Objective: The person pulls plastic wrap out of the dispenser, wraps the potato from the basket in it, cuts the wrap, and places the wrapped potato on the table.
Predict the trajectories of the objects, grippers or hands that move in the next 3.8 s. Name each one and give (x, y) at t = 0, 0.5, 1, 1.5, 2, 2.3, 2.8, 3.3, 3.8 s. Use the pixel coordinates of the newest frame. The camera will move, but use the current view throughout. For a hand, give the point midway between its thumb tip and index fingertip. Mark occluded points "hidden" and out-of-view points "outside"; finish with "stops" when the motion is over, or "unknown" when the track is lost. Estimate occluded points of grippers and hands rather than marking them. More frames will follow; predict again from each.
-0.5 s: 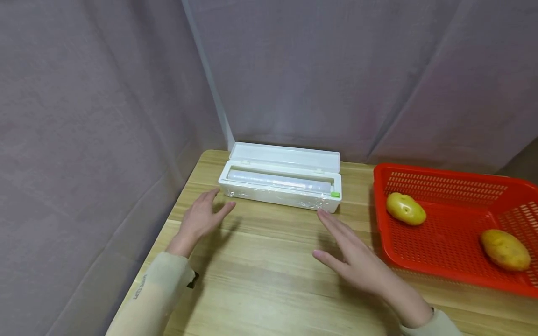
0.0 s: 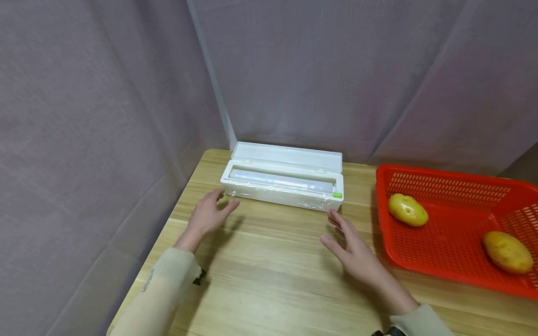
clear plastic wrap: (280, 195) (280, 195) (278, 195) (278, 194) (278, 192) (279, 186) (280, 175) (279, 168) (280, 161)
left hand: (240, 194) (241, 190) (242, 189) (241, 189) (239, 183) (241, 175) (237, 164) (234, 151) (228, 138)
right hand: (334, 221) (337, 213) (332, 207) (330, 206) (330, 200) (331, 191) (335, 177) (337, 166) (340, 155)

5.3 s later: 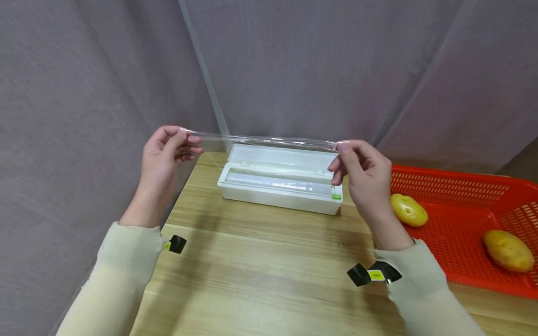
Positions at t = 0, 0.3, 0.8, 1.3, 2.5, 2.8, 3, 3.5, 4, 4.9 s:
clear plastic wrap: (271, 159) (269, 161) (266, 186) (268, 216) (271, 239) (271, 239) (271, 240) (272, 243) stops
left hand: (197, 133) (191, 140) (185, 177) (196, 225) (210, 285) (212, 284) (209, 283) (228, 252) (236, 253) (236, 253)
right hand: (344, 147) (343, 154) (341, 197) (335, 251) (332, 307) (333, 306) (337, 301) (326, 276) (326, 276) (343, 256)

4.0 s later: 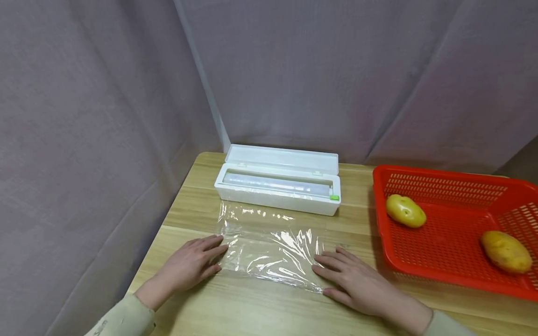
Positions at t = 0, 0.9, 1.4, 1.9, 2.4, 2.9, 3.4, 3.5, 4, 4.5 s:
small yellow potato: (406, 211) (406, 211) (406, 211) (406, 211) (406, 211) (403, 210) (403, 212) (403, 211) (407, 194) (368, 190)
right hand: (324, 277) (341, 258) (388, 212) (412, 198) (416, 200) (410, 207) (409, 210) (408, 210) (411, 193) (371, 191)

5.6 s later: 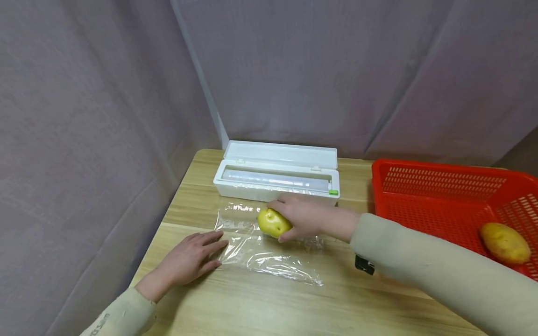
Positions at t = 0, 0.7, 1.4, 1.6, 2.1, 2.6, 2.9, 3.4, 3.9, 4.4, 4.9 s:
clear plastic wrap: (269, 245) (269, 245) (269, 245) (269, 245) (269, 245) (269, 245) (269, 245) (269, 247) (269, 247) (268, 239) (267, 229)
small yellow potato: (276, 223) (265, 231) stops
left hand: (233, 250) (233, 251) (232, 251) (233, 251) (232, 249) (227, 244) (225, 251) (227, 270) (223, 266) (223, 251) (226, 226)
right hand: (282, 222) (271, 229) (276, 229) (276, 229) (296, 256) (312, 283) (313, 284) (314, 281) (314, 275) (313, 261) (314, 239)

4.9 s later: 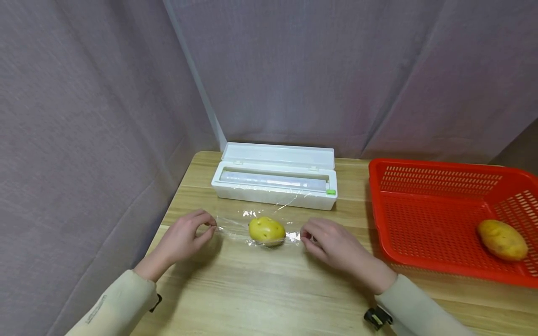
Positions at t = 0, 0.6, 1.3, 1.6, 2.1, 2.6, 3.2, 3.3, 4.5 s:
clear plastic wrap: (265, 230) (266, 225) (266, 225) (267, 225) (268, 224) (269, 223) (267, 222) (267, 222) (269, 217)
left hand: (224, 228) (227, 216) (231, 218) (232, 216) (262, 222) (271, 223) stops
right hand: (312, 239) (318, 230) (305, 229) (293, 236) (292, 230) (293, 228) (284, 235) (284, 237) (283, 225)

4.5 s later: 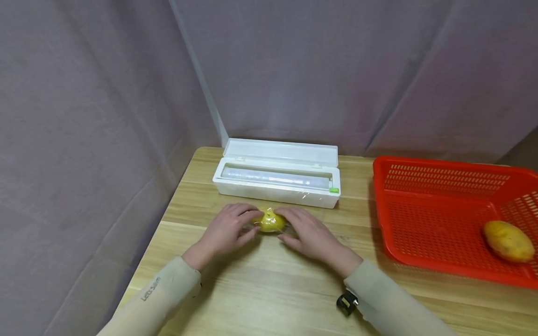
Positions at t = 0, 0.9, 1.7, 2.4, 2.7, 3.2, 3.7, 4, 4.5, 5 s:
clear plastic wrap: (271, 215) (271, 211) (270, 206) (271, 204) (270, 202) (270, 200) (270, 199) (272, 198) (271, 196) (269, 194)
small yellow potato: (271, 221) (271, 215) (270, 209) (271, 206) (270, 205) (270, 203) (270, 202) (272, 200) (271, 198) (269, 195)
left hand: (270, 221) (273, 216) (273, 210) (275, 203) (275, 202) (273, 198) (273, 202) (275, 201) (274, 198) (274, 195)
right hand: (285, 223) (286, 217) (286, 211) (289, 206) (284, 206) (282, 203) (282, 201) stops

